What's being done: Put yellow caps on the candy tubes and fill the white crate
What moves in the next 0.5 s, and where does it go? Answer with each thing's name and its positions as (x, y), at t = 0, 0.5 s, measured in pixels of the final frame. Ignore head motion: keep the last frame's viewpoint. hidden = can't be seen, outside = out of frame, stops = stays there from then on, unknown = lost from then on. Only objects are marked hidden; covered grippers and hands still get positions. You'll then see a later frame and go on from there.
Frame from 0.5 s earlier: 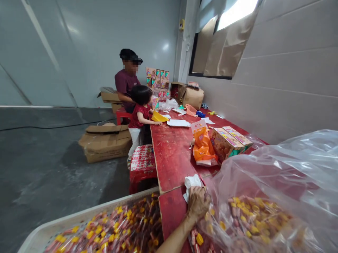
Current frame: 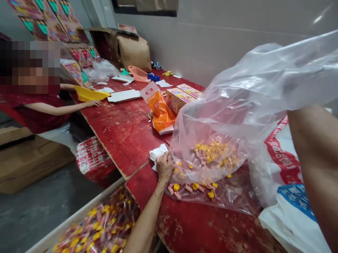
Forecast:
large clear plastic bag: (227, 130) (217, 144)

